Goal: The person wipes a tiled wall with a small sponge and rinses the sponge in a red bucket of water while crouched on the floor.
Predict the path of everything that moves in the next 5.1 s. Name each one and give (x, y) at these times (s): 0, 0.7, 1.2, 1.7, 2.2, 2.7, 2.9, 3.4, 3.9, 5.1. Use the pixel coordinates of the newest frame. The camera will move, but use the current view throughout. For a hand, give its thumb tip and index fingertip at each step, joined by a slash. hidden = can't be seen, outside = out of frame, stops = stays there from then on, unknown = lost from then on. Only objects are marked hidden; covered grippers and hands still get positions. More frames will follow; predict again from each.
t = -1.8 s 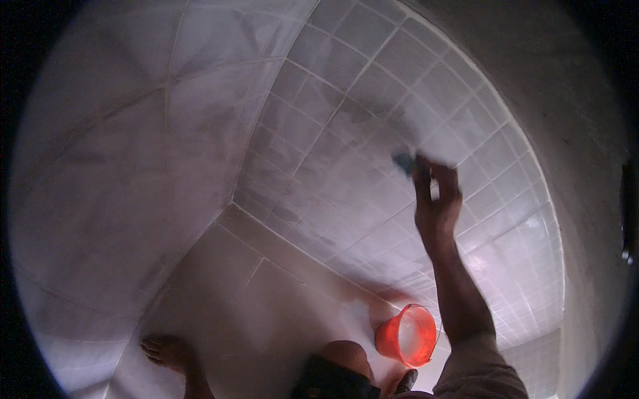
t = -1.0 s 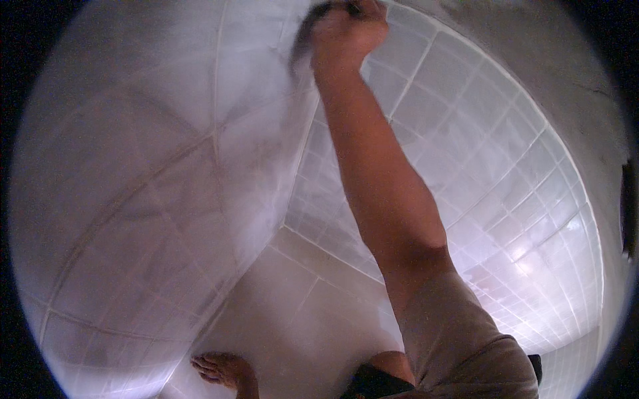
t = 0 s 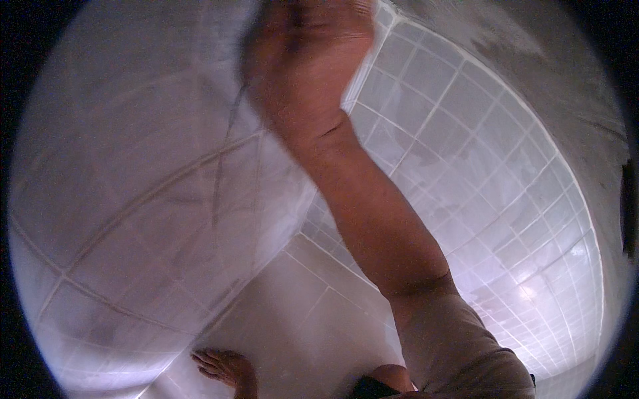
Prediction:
small green sponge: (321, 6) (300, 3) (374, 9) (387, 33) (371, 51) (345, 107) (371, 108) (436, 115) (494, 128) (524, 197)
right hand: outside outside (366, 3)/(360, 1) (389, 22)/(391, 21) (375, 45)/(380, 44) (357, 119)/(351, 107) (400, 96)/(403, 88) (471, 115)/(469, 99) (495, 148)/(491, 139) (527, 209)/(526, 197)

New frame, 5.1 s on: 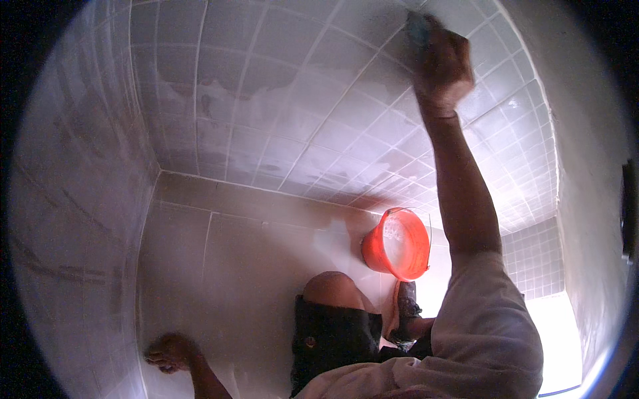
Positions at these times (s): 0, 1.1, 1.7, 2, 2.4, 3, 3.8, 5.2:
small green sponge: (417, 32) (404, 237) (416, 231) (428, 218) (443, 216) (302, 226) (120, 151) (124, 249)
left hand: (164, 340)/(150, 350) (147, 338)/(137, 348) (146, 335)/(135, 344) (143, 342)/(137, 353) (141, 343)/(133, 350) (141, 349)/(136, 362) (149, 355)/(138, 369) (148, 353)/(139, 367)
right hand: (425, 47)/(419, 31) (401, 230)/(406, 240) (409, 231)/(413, 232) (434, 212)/(429, 211) (435, 217)/(432, 206) (306, 229)/(296, 219) (123, 158)/(125, 153) (125, 239)/(126, 236)

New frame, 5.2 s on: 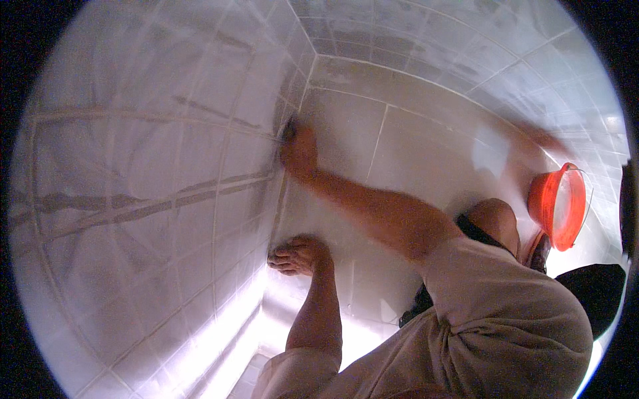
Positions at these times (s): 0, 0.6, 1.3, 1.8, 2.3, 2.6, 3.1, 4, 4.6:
small green sponge: (290, 131) (276, 40) hidden hidden outside (109, 142) (43, 124) (282, 24) (230, 114)
right hand: (292, 120)/(292, 117) (267, 51)/(272, 25) unknown

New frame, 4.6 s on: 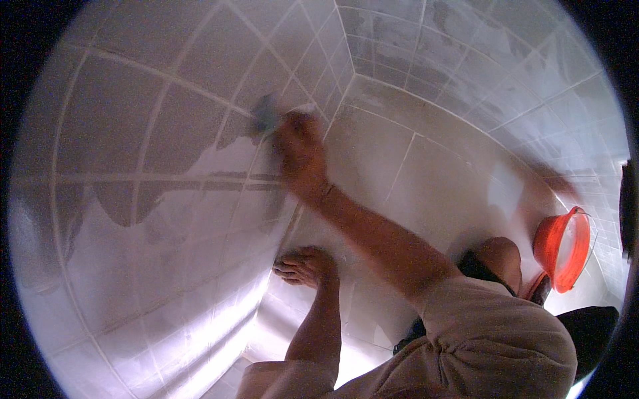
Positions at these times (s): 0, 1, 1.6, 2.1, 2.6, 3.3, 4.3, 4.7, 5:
small green sponge: (266, 116) hidden hidden hidden (139, 243) (55, 168) (182, 146) (480, 169) (576, 226)
left hand: (299, 248)/(279, 257) (312, 247)/(289, 256) (313, 243)/(288, 255) (312, 244)/(289, 254) (312, 244)/(289, 251) (314, 243)/(285, 254) (302, 247)/(281, 257) (294, 248)/(276, 258) (292, 242)/(272, 252)

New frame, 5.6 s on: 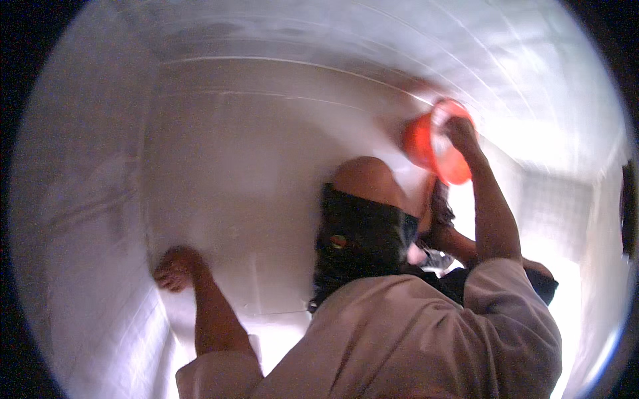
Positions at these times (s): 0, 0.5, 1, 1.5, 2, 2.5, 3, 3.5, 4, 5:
small green sponge: (446, 128) (492, 114) (381, 79) outside (185, 7) (185, 26) outside outside (335, 62) (403, 30)
left hand: (165, 257)/(159, 272) (163, 269)/(154, 286) (166, 261)/(154, 279) (168, 261)/(157, 280) (169, 259)/(155, 279) (168, 263)/(159, 279) (170, 260)/(156, 281) stops
right hand: (444, 125)/(446, 129) (496, 116)/(490, 112) (392, 78)/(385, 62) outside (193, 1)/(179, 4) (207, 36)/(199, 31) outside outside (352, 67)/(330, 58) (423, 46)/(407, 36)

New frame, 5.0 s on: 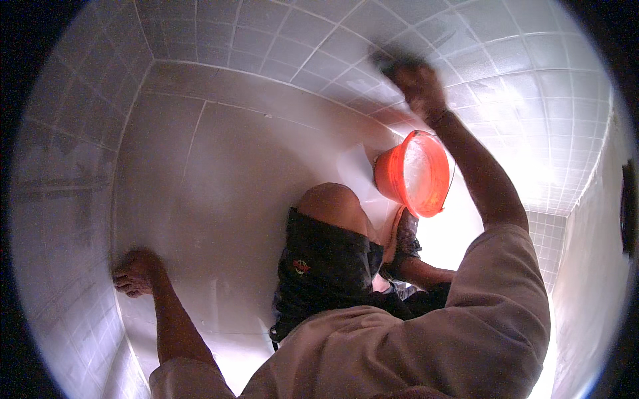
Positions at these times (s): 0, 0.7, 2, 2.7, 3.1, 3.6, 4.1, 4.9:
small green sponge: (391, 64) (381, 103) (398, 14) (468, 70) (484, 21) hidden hidden (157, 5)
left hand: (129, 253)/(115, 273) (128, 253)/(116, 269) (126, 256)/(115, 273) (123, 261)/(118, 276) (139, 258)/(124, 272) (139, 261)/(125, 275) stops
right hand: (407, 81)/(394, 70) (379, 109)/(378, 103) (410, 39)/(407, 30) (444, 70)/(450, 71) (471, 40)/(476, 35) unknown

